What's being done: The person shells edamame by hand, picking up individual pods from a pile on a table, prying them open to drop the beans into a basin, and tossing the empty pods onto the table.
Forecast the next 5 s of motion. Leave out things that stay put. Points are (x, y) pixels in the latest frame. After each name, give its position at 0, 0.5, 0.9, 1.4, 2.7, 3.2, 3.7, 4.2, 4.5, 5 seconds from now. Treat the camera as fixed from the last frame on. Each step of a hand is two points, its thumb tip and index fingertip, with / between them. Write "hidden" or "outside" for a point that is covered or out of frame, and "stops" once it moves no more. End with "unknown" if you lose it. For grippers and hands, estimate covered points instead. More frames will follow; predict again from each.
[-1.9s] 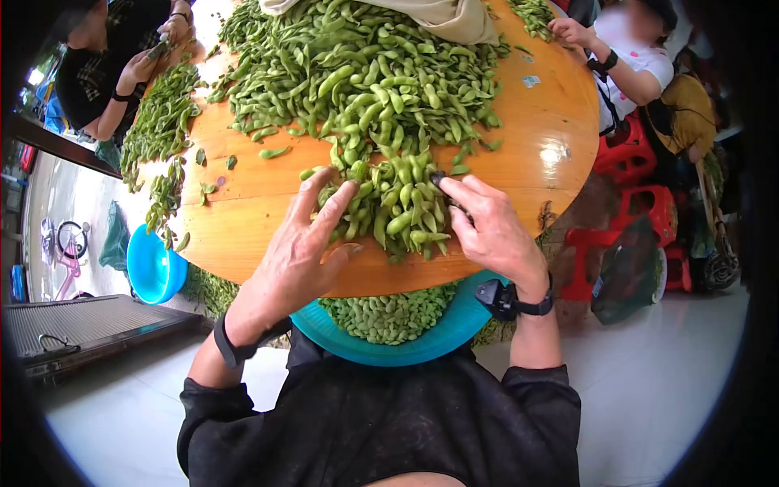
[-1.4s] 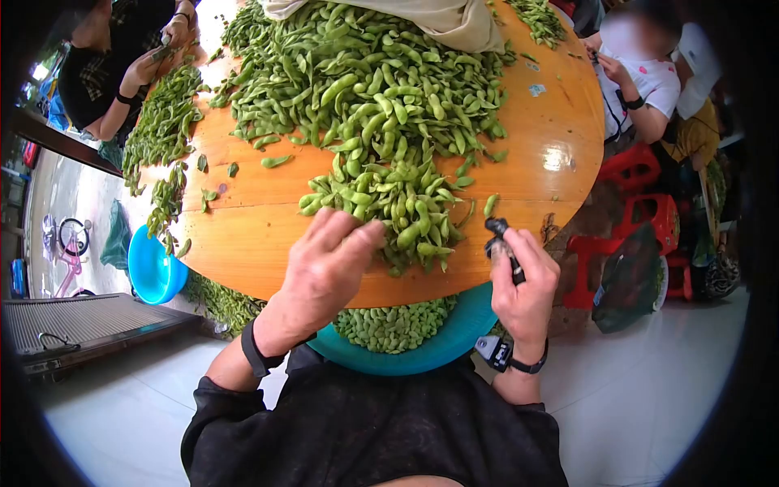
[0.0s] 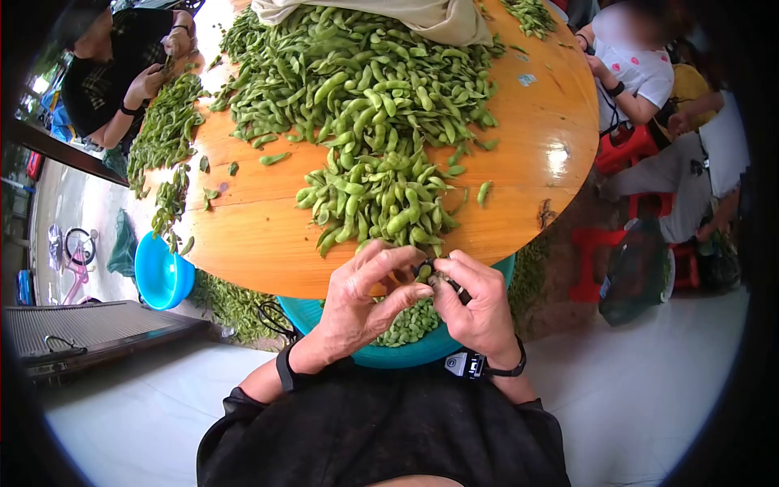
green edamame pod: (424, 273) (415, 288) (407, 288) (397, 273) hidden hidden hidden hidden hidden hidden
green edamame pod: (273, 158) (273, 158) (273, 158) (273, 158) (273, 159) (368, 247) (396, 269) (390, 277) (418, 279) hidden
left hand: (425, 286)/(419, 258) (421, 300)/(413, 295) (411, 295)/(412, 278) (396, 273)/(412, 260) (253, 165)/(261, 150) (360, 259)/(352, 248) (386, 279)/(370, 268) (380, 286)/(390, 256) (387, 324)/(408, 272) (280, 114)/(271, 111)
right hand: (433, 284)/(429, 268) (424, 307)/(418, 294) (428, 302)/(424, 290) (409, 296)/(407, 276) (563, 289)/(566, 271) (405, 281)/(393, 263) (407, 279)/(395, 262) (407, 293)/(403, 276) (431, 289)/(428, 272) (571, 295)/(573, 279)

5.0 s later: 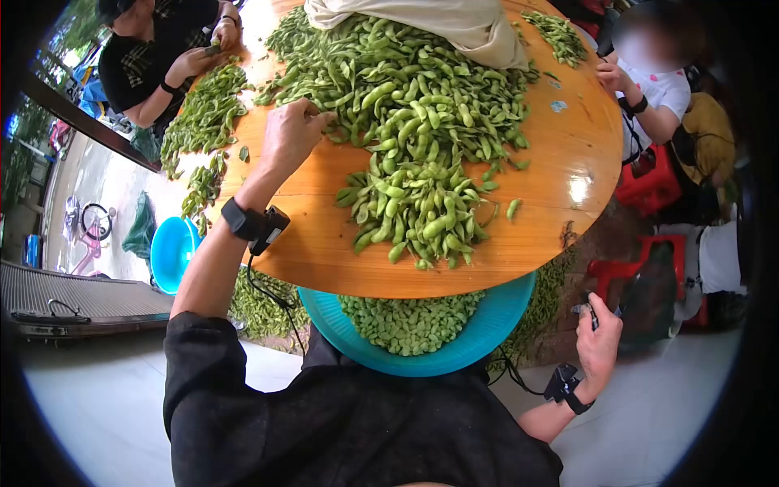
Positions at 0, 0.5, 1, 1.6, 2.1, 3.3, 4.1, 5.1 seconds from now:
green edamame pod: (329, 125) (422, 251) (440, 273) (443, 278) (427, 259) hidden hidden hidden
left hand: (327, 115)/(318, 110) (402, 252)/(403, 239) (429, 287)/(417, 280) (431, 290)/(440, 264) (422, 264)/(443, 254) (311, 182)/(320, 166) (421, 274)/(424, 275) (435, 283)/(432, 282)
right hand: (585, 315)/(589, 300) (463, 286)/(457, 263) (454, 281)/(443, 261) (453, 295)/(451, 280) (436, 278)/(438, 259) (596, 309)/(600, 294) (450, 285)/(443, 262) (450, 289)/(450, 273)

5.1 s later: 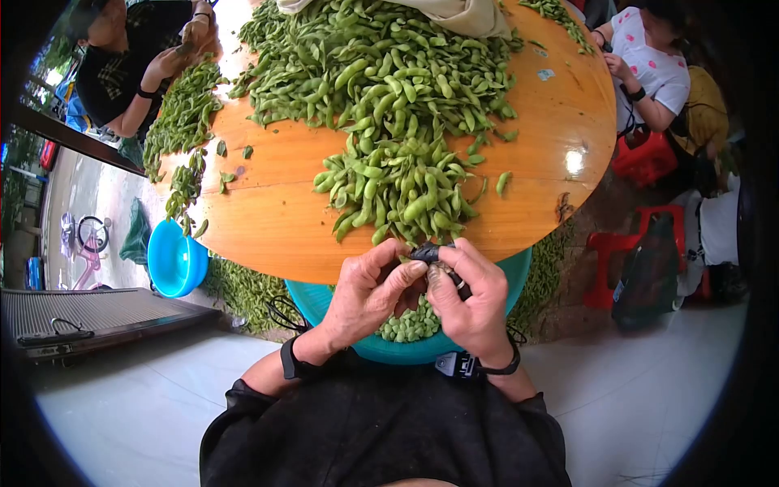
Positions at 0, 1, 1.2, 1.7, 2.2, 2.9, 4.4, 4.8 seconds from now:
green edamame pod: (408, 259) (432, 270) (430, 272) (424, 264) (426, 277) (410, 269) hidden hidden
short green edamame pod: (503, 183) (503, 183) (503, 183) (503, 183) (503, 183) (503, 183) hidden (535, 190)
left hand: (420, 266)/(418, 266) (424, 275)/(443, 266) (418, 276)/(435, 265) (418, 276)/(435, 260) (409, 268)/(417, 262) (400, 253)/(402, 257) (509, 194)/(503, 182) (520, 189)/(523, 182)
right hand: (436, 272)/(435, 255) (445, 275)/(459, 246) (444, 278)/(458, 251) (442, 273)/(456, 251) (431, 284)/(447, 258) (424, 279)/(428, 248) (590, 279)/(597, 268) (562, 272)/(564, 256)

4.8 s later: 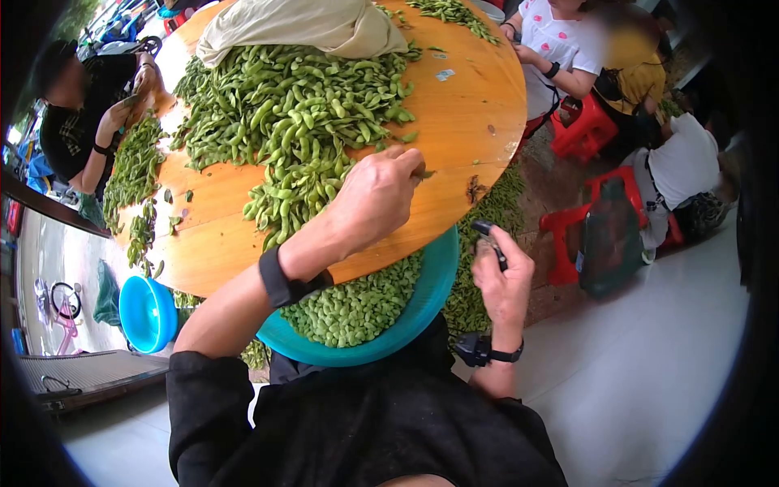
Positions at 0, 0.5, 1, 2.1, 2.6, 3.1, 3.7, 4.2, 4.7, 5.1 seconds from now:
short green edamame pod: (425, 175) (426, 197) (438, 195) (441, 214) (381, 246) (351, 251) (360, 298) (358, 291) (448, 258) hidden
left hand: (410, 178)/(413, 172) (414, 207)/(408, 206) (424, 192)/(420, 197) (445, 208)/(431, 207) (388, 261)/(381, 242) (354, 263)/(357, 252) (358, 288)/(355, 307) (357, 288)/(359, 307) (356, 327)/(360, 316) (314, 221)/(308, 204)
right hand: (479, 245)/(478, 230) (436, 209)/(421, 201) (449, 199)/(435, 193) (444, 228)/(439, 215) (393, 259)/(380, 248) (381, 268)/(378, 253) (360, 284)/(355, 262) (363, 280)/(356, 262) (461, 251)/(461, 238) (460, 236)/(462, 224)

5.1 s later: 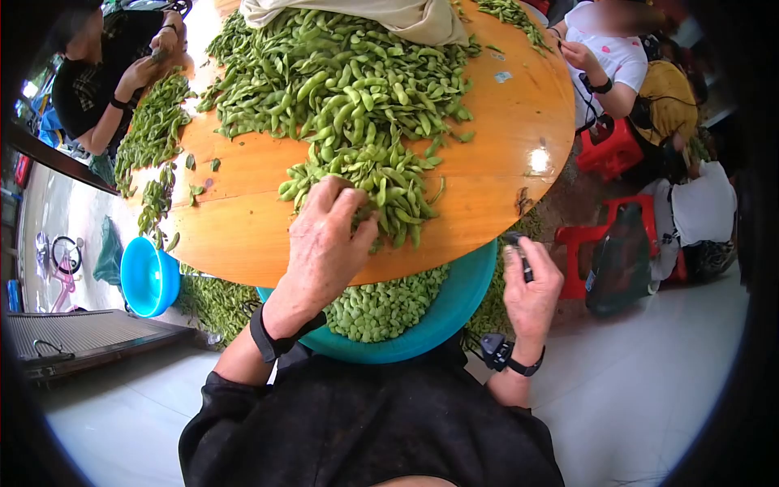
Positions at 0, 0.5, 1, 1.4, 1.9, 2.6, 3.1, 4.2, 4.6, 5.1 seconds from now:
long green edamame pod: hidden (402, 218) (405, 256) (407, 260) (399, 264) (420, 266) (414, 281) (406, 278) (401, 273) (388, 277)
left hand: (366, 214)/(363, 195) (382, 231)/(385, 232) (383, 254)/(383, 260) (398, 259)/(401, 262) (397, 267)/(397, 257) (410, 280)/(410, 265) (407, 289)/(406, 286) (403, 284)/(393, 288) (413, 290)/(392, 277) (399, 291)/(399, 285)
right hand: (511, 250)/(515, 239) (417, 243)/(401, 225) (425, 264)/(409, 246) (422, 266)/(413, 250) (425, 283)/(422, 267) (442, 274)/(427, 257) (438, 283)/(424, 266) (423, 292)/(414, 278) (418, 285)/(412, 266) (423, 289)/(416, 271)

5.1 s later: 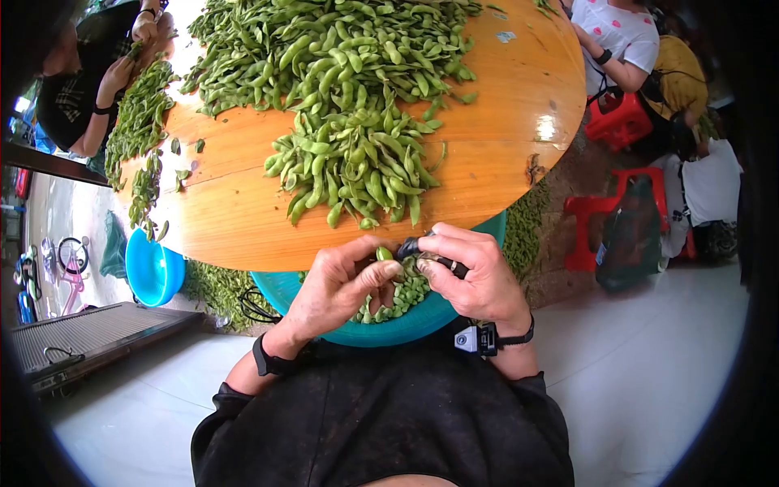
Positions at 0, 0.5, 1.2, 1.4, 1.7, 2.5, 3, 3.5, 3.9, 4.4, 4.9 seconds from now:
long green edamame pod: (385, 256) (402, 267) (394, 270) (397, 271) (395, 277) (407, 287) (395, 279) (392, 269) (395, 270) (399, 276) (404, 293)
left hand: (397, 271)/(397, 264) (405, 279)/(398, 262) (396, 274)/(397, 282) (397, 282)/(401, 278) (395, 289)/(405, 256) (386, 308)/(400, 288) (394, 285)/(402, 277) (396, 274)/(388, 271) (399, 280)/(388, 276) (401, 282)/(387, 281) (401, 283)/(401, 299)
right hand: (424, 269)/(415, 248) (411, 268)/(412, 236) (400, 267)/(394, 242) (398, 275)/(399, 240) (389, 284)/(395, 250) (423, 270)/(410, 249) (419, 264)/(416, 236) (413, 276)/(406, 258) (421, 283)/(408, 267) (424, 279)/(414, 263) (416, 282)/(407, 267)

